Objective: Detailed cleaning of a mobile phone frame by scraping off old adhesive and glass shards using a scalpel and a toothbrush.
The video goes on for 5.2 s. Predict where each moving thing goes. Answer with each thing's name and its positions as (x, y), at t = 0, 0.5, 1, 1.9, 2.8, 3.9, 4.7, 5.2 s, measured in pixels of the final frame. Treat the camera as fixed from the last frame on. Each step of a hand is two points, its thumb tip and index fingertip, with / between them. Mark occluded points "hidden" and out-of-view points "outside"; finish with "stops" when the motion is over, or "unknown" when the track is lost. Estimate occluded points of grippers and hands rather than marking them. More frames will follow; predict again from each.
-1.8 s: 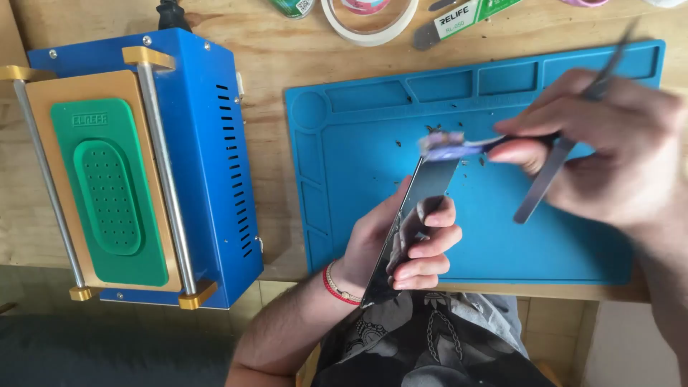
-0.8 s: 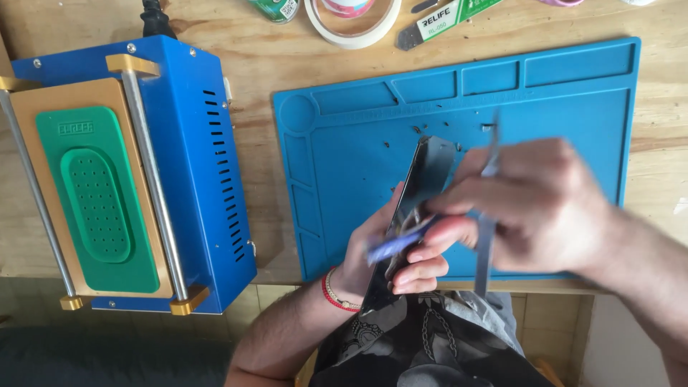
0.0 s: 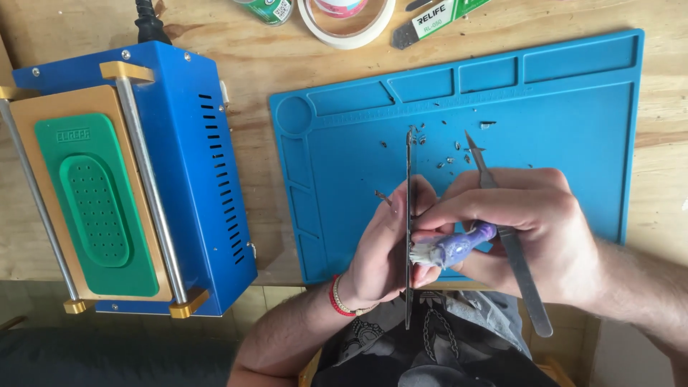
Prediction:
phone screen panel: (409, 228) (412, 220) (417, 226) (413, 231) (362, 188) (376, 196) (381, 176) (379, 173)
purple and white toothbrush: (484, 232) (491, 235) (489, 246) (582, 120) (460, 212) (495, 126) stops
metal scalpel: (510, 239) (516, 240) (517, 215) (603, 126) (505, 226) (589, 107) (528, 184) (525, 185)
left hand: (398, 197)/(429, 219) (408, 205)/(421, 216) (409, 198)/(432, 220) (407, 192)/(425, 243) (381, 206)/(359, 157) (400, 223)/(368, 156) (412, 206)/(375, 152) (411, 204)/(372, 153)
right hand: (425, 250)/(420, 227) (431, 249)/(431, 221) (460, 203)/(431, 216) (521, 98)/(509, 88) (460, 241)/(447, 227) (639, 113)/(539, 53) (464, 217)/(473, 197) (465, 211)/(476, 198)

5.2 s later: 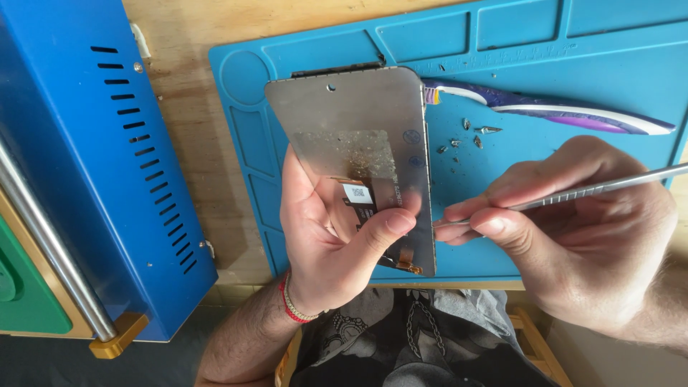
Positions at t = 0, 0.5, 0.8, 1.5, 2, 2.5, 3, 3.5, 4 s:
phone screen panel: (365, 169) (367, 167) (366, 161) (368, 154) (369, 151) (369, 147) (367, 147) (371, 148) (380, 151)
metal scalpel: (570, 195) (568, 197) (571, 206) (568, 206) (569, 205) (568, 201) (562, 198) (564, 189) (562, 162)
left hand: (409, 213)/(355, 139) (412, 211)/(357, 140) (411, 206)/(358, 133) (413, 197)/(353, 118) (413, 192)/(353, 116) (412, 193)/(357, 117) (411, 190)/(355, 113) (414, 192)/(358, 116) (419, 190)/(373, 127)
right hand: (481, 223)/(496, 206) (481, 224)/(492, 210) (477, 225)/(488, 215) (474, 216)/(479, 212) (477, 219)/(490, 210) (477, 213)/(485, 209) (464, 219)/(489, 203) (463, 210)/(481, 210) (456, 204)/(487, 185)

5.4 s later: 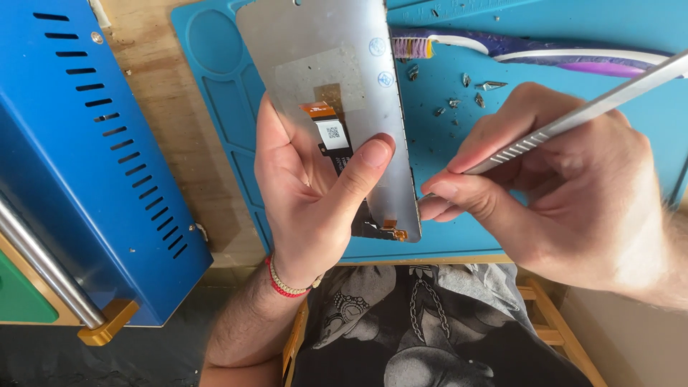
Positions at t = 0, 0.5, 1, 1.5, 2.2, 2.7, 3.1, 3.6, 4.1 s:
phone screen panel: (341, 108) (332, 104) (317, 102) (322, 102) (299, 107) (282, 105) (280, 105) (269, 107) (281, 100)
purple and white toothbrush: (543, 54) (543, 54) (543, 54) (543, 54) (543, 54) (543, 54) (543, 54) (543, 54) (527, 58)
metal scalpel: (559, 127) (557, 130) (554, 121) (553, 137) (543, 121) (591, 127) (586, 137) (638, 65) (584, 113)
left hand: (382, 141)/(329, 82) (372, 134)/(325, 86) (362, 127)/(314, 90) (364, 129)/(316, 83) (342, 131)/(297, 137) (376, 181)/(229, 118) (408, 205)/(273, 99) (396, 185)/(212, 107) (403, 181)/(268, 99)
right hand: (436, 190)/(464, 169) (430, 205)/(449, 194) (433, 201)/(453, 187) (438, 203)/(461, 180) (428, 213)/(433, 212) (471, 173)/(499, 145) (454, 170)/(474, 154) (516, 61)/(532, 43) (518, 73)/(513, 55)

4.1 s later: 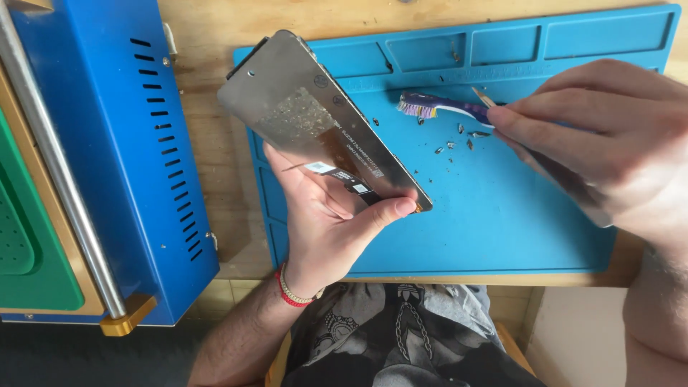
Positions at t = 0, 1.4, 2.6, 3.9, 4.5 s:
phone screen panel: (319, 129) (329, 122) (324, 123) (331, 148) (344, 132)
purple and white toothbrush: (505, 118) (527, 99) stops
metal scalpel: (543, 159) (549, 189) (547, 189) (573, 206) (554, 198)
left hand: (409, 202)/(310, 127) (415, 198)/(332, 128) (407, 194)/(306, 107) (419, 219)/(353, 130) (418, 214)/(355, 165)
right hand: (498, 128)/(494, 115) (461, 203)/(479, 192) (456, 202)/(472, 200) (484, 225)/(466, 224) (467, 214)/(461, 210)

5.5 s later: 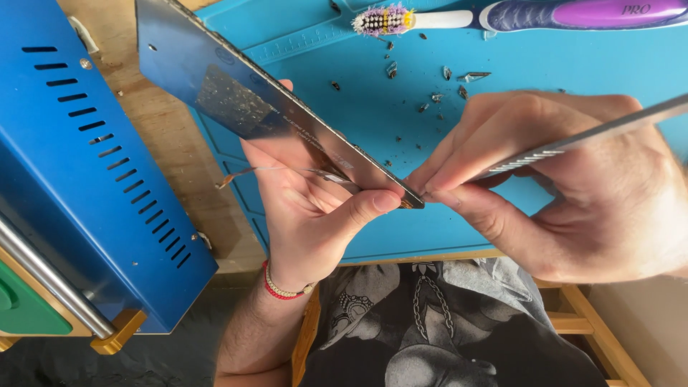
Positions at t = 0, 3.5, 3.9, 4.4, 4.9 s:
phone screen panel: (271, 113) (279, 115) (276, 121) (217, 240) (282, 340)
metal scalpel: (559, 147) hidden hidden (525, 269) (539, 227)
left hand: (392, 189)/(284, 82) (393, 189)/(308, 90) (377, 202)/(297, 89) (381, 252)/(225, 160) (358, 255)/(357, 241)

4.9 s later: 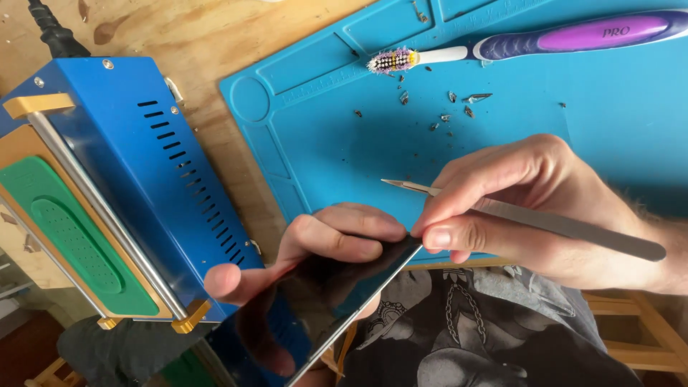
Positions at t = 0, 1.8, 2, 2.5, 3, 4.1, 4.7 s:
phone screen panel: (306, 314) (289, 223) (262, 256) (319, 190) (323, 169) (365, 266) (396, 282)
purple and white toothbrush: (523, 44) (523, 44) (523, 44) (523, 44) (523, 44) (498, 225) (549, 195)
metal scalpel: (527, 217) (539, 296) (524, 284) (574, 77) outside stops
left hand: (368, 245)/(370, 235) (295, 158)/(372, 251) (266, 172)/(365, 251) (387, 264)/(322, 126) (341, 266)/(348, 108) (287, 234)/(350, 133) (388, 253)/(402, 231)
right hand: (431, 238)/(421, 239) (456, 292)/(428, 274) (444, 278)/(437, 256) unknown

